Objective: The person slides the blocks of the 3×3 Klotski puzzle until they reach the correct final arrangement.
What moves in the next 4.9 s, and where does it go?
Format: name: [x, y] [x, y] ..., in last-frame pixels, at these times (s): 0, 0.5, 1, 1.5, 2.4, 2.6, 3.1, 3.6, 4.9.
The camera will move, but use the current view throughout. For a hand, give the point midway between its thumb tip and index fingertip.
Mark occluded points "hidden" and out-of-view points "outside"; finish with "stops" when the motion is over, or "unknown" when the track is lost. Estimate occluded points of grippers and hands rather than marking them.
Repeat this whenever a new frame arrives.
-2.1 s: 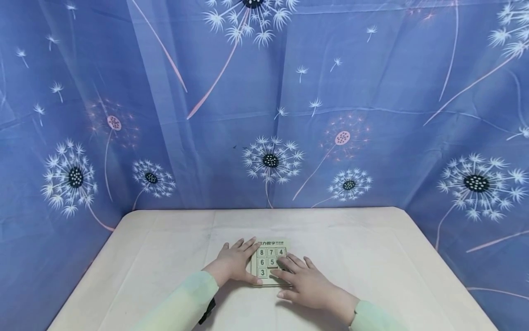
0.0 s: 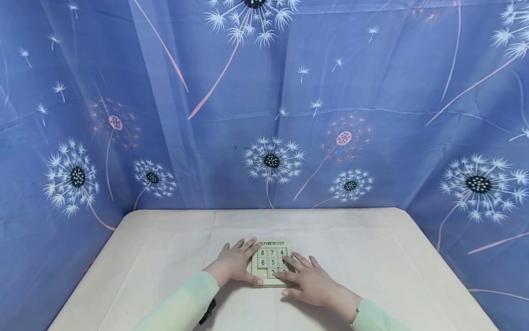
number 6 tile: [263, 262] [263, 262] [263, 262] [263, 262] [262, 264] [263, 265] [263, 267] [263, 269] [263, 273]
right hand: [281, 285] [282, 285] [278, 277] [272, 271] [269, 273] [269, 273] [269, 275] [269, 278] [270, 283]

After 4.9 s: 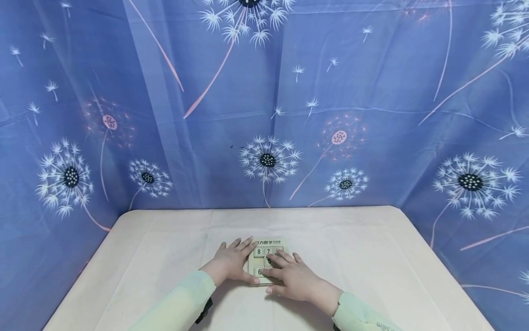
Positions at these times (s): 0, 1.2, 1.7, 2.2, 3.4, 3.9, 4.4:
right hand: [266, 282] [266, 258] [265, 257] [265, 258] [266, 264] [266, 266] [266, 268]

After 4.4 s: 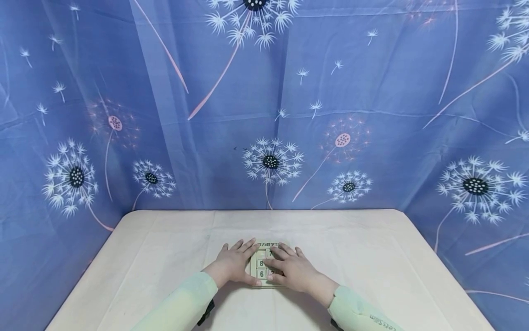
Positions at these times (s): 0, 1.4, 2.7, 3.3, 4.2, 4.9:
right hand: [269, 270] [277, 263] [269, 263] unknown

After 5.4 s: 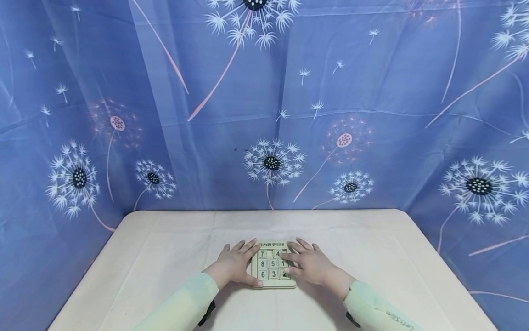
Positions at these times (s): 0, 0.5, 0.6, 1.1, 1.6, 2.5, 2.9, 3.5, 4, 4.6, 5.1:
right hand: [285, 262] [282, 262] [282, 262] [279, 263] [280, 262] [288, 274] [287, 275] [286, 269] [286, 266] [286, 263] [288, 267]

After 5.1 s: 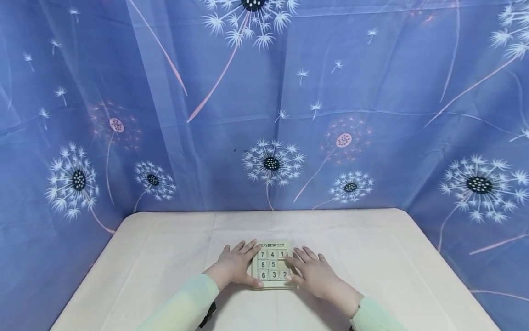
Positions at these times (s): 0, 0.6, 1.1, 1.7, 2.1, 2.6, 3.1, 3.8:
number 2 tile: [284, 275] [284, 275] [284, 275] [284, 269] [283, 265] stops
right hand: [289, 268] [290, 289] [289, 290] [287, 283] [286, 278] [286, 278] [287, 279] [279, 287]

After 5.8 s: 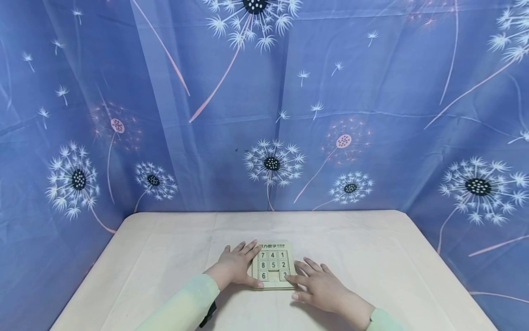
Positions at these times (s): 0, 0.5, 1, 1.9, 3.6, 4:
number 6 tile: [264, 276] [264, 276] [264, 276] [270, 276] stops
right hand: [292, 288] [282, 287] [271, 289] [279, 289] [272, 271] [270, 272]

